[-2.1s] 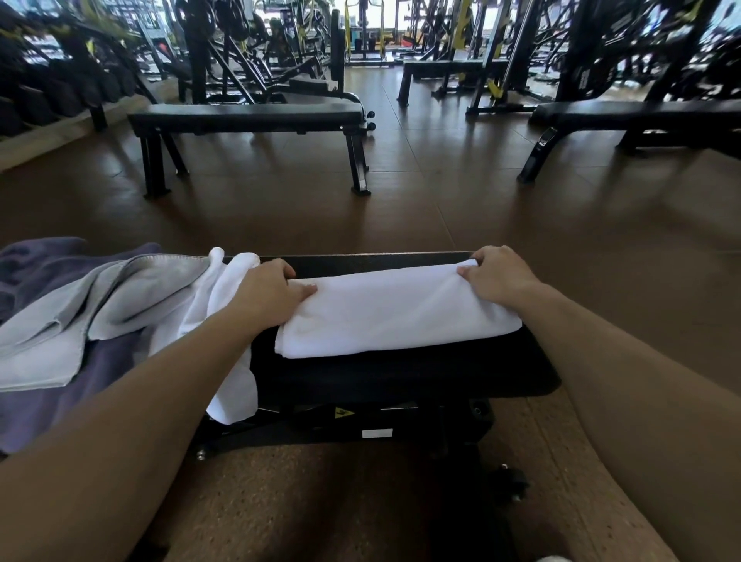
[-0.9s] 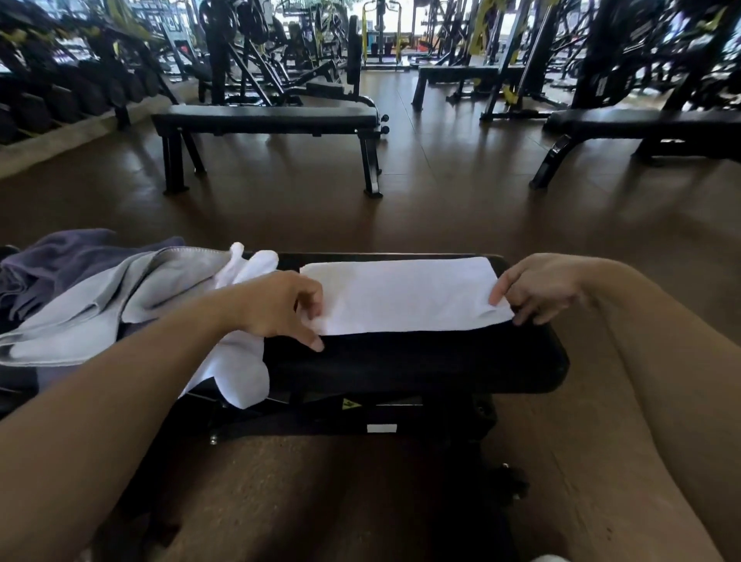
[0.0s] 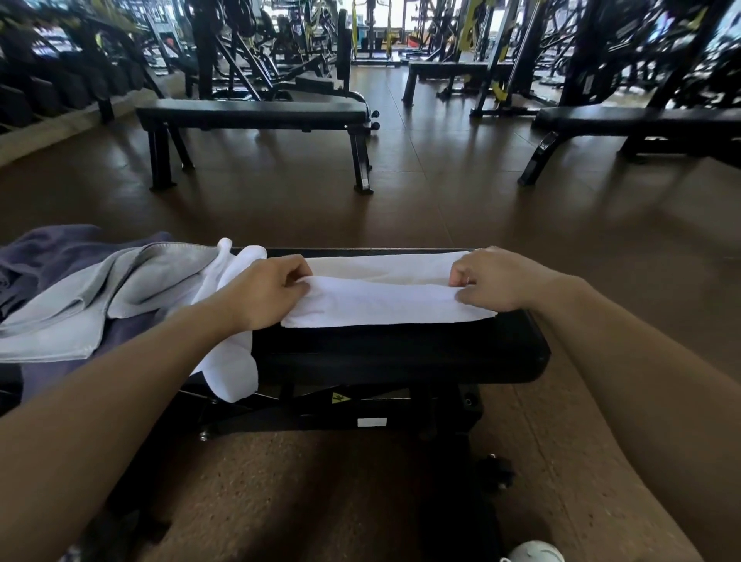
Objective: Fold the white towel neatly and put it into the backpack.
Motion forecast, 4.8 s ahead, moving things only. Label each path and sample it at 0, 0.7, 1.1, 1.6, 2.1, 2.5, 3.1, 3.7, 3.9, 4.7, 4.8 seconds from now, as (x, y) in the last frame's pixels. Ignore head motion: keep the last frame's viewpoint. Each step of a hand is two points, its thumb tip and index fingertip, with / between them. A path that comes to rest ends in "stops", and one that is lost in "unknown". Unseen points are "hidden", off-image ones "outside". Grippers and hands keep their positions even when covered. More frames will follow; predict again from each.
white towel: (384, 292) (388, 290) (400, 289) (393, 281) (408, 292) (376, 313) (361, 322) (364, 321) (367, 318) (352, 298) (353, 296)
left hand: (303, 281)/(302, 290) (314, 332)/(300, 322) (351, 295)/(349, 269) (369, 330)/(354, 274) (407, 320)/(402, 283) (346, 279)/(362, 287) (319, 271)/(321, 276) (315, 280)/(319, 279) (313, 282)/(314, 286) (323, 290)/(324, 276) (322, 292)/(326, 273)
right hand: (459, 294)/(454, 293) (471, 324)/(473, 321) (457, 282)/(486, 297) (449, 256)/(441, 257) (436, 241)/(423, 235) (360, 285)/(364, 271) (322, 306)/(322, 271) (317, 315)/(322, 291) (375, 302)/(412, 304) (374, 297)/(371, 285) (380, 298)/(373, 278)

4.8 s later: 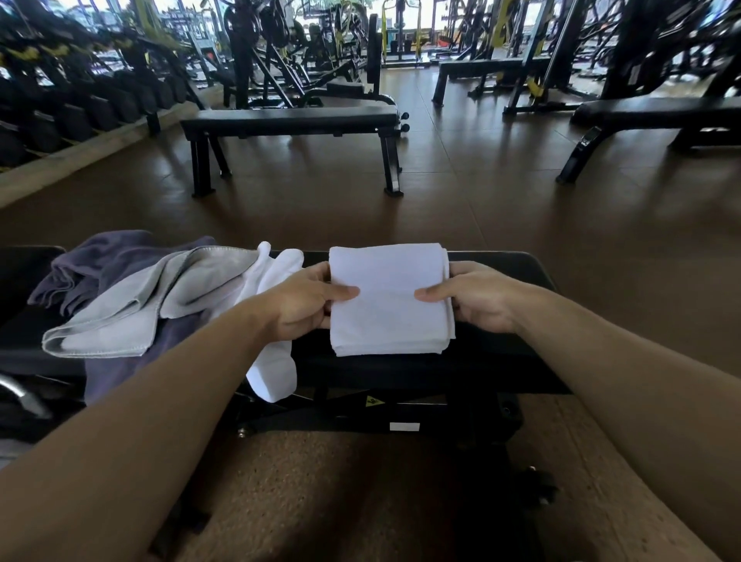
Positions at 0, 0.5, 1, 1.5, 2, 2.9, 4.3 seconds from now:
white towel: (390, 299) (400, 306) (402, 311) (349, 312) (154, 330) outside outside
gray backpack: hidden hidden hidden outside outside (16, 537) outside
left hand: (359, 295)/(363, 276) (350, 303)/(357, 299) (390, 311)/(355, 300) (357, 350)/(364, 318) (162, 328)/(179, 279) outside outside
right hand: (417, 301)/(410, 281) (439, 297)/(420, 292) (421, 307)/(427, 298) (357, 289)/(365, 223) (148, 376)/(169, 335) (19, 471)/(41, 450) outside/(40, 554)

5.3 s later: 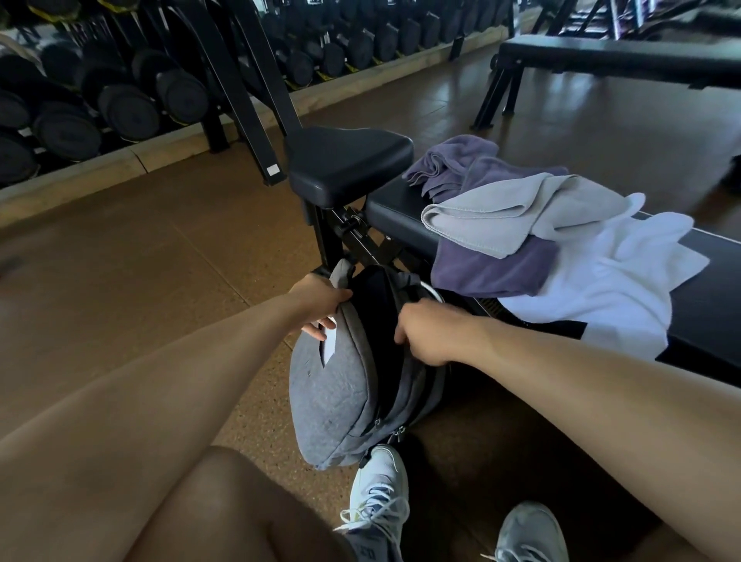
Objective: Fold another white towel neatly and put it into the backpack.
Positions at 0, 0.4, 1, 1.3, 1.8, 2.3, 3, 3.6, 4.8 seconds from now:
white towel: (619, 278) (619, 278) (606, 291) (660, 295) outside outside outside outside outside
gray backpack: (359, 371) (397, 364) stops
light gray towel: (527, 211) (527, 211) (505, 206) (514, 198) (496, 178) (493, 195) stops
left hand: (348, 292)/(338, 307) (420, 209)/(405, 208) (553, 251)/(577, 226) (542, 216)/(561, 187) (507, 205)/(524, 172) (644, 236)/(654, 203) (651, 272)/(629, 236) (646, 283)/(629, 283) (683, 208)/(671, 214)
right hand: (419, 341)/(400, 342) (541, 204)/(534, 171) (659, 296)/(679, 301) outside outside outside outside outside outside

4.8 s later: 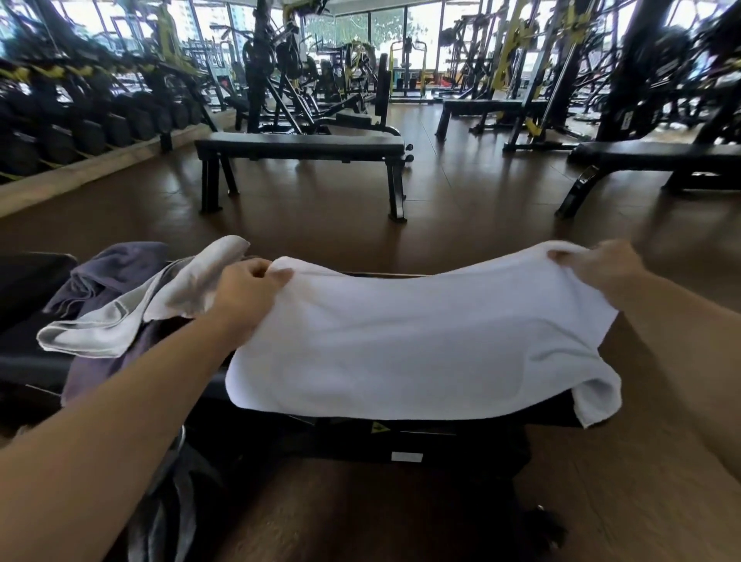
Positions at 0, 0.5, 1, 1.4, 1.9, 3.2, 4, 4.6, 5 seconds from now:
white towel: (423, 342) (427, 344) (417, 337) (389, 345) (393, 346) (431, 355) (418, 384) (419, 385) (414, 390)
left hand: (288, 269)/(286, 275) (368, 319)/(355, 309) (429, 327)/(428, 291) (564, 410)/(582, 361) (586, 355)/(579, 319) (419, 408)/(428, 406) (307, 350)/(311, 316) (297, 309)/(304, 314) (311, 305)/(317, 308)
right hand: (548, 253)/(575, 270) (541, 241)/(527, 240) (540, 218)/(538, 218) (527, 279)/(533, 270) (580, 287)/(587, 282) (413, 207)/(420, 191) (348, 337)/(355, 329) (328, 329)/(325, 329) (307, 307)/(321, 310)

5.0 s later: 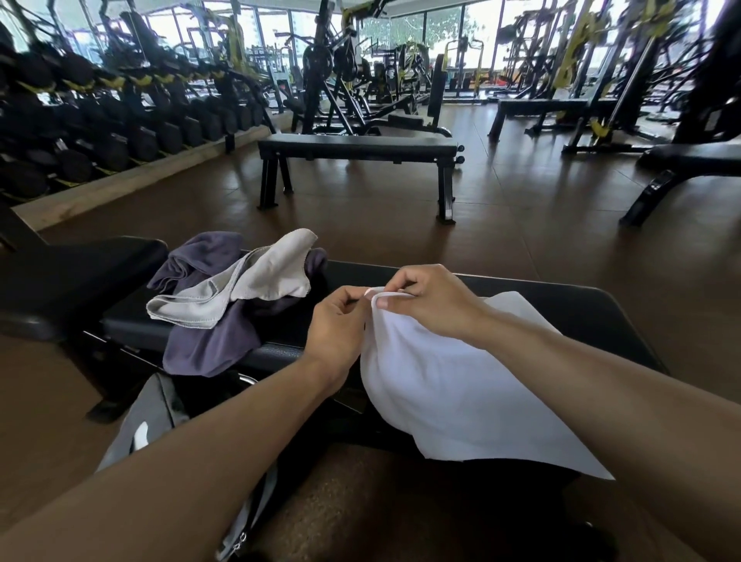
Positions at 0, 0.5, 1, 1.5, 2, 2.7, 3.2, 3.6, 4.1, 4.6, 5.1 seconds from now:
white towel: (472, 382) (474, 383) (430, 377) (439, 389) (458, 386) (463, 363) (459, 356) stops
left hand: (377, 295)/(381, 298) (380, 296)/(387, 306) (324, 286)/(332, 294) (339, 268)/(348, 279) (326, 286)/(335, 298) (375, 270)/(377, 272) (406, 298)/(384, 253) (383, 288)/(372, 277) (381, 349)/(356, 353) (364, 343)/(347, 351) (336, 348)/(329, 333)
right hand: (374, 296)/(386, 300) (375, 294)/(389, 301) (494, 307)/(506, 283) (547, 372)/(579, 346) (531, 329)/(555, 323) (552, 258)/(569, 262) (522, 280)/(525, 264) (468, 302)/(481, 283) (475, 318)/(466, 297) (481, 315)/(490, 300) (525, 291)/(540, 286)

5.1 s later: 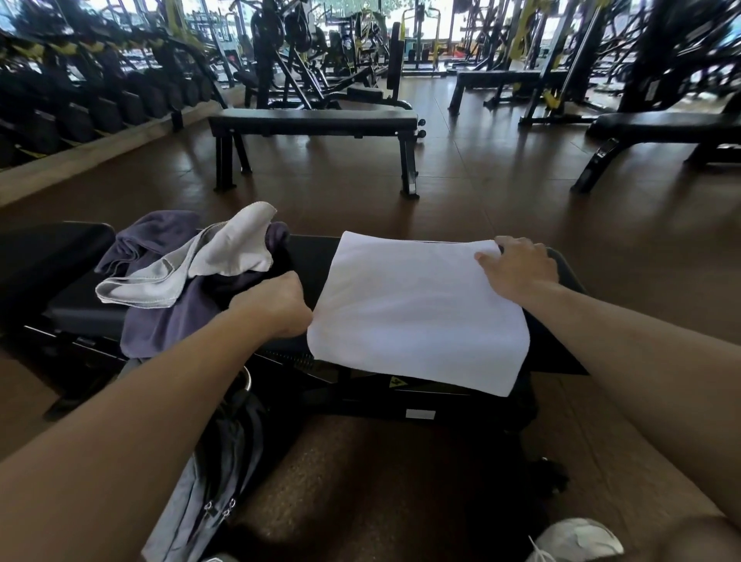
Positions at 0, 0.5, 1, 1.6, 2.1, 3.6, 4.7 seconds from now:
white towel: (419, 313) (412, 310) (433, 304) (439, 296) (419, 308) (390, 303) (442, 278)
left hand: (302, 317)/(294, 303) (485, 388)/(505, 312) (534, 345)/(514, 350) (466, 328)/(464, 338) (384, 362)/(406, 334) (332, 268)/(312, 273) (407, 296)/(393, 264)
right hand: (480, 251)/(494, 247) (487, 244)/(490, 248) (517, 244)/(523, 239) (525, 180)/(533, 171) (433, 204)/(436, 193) (480, 282)/(458, 276) (481, 240)/(487, 244)

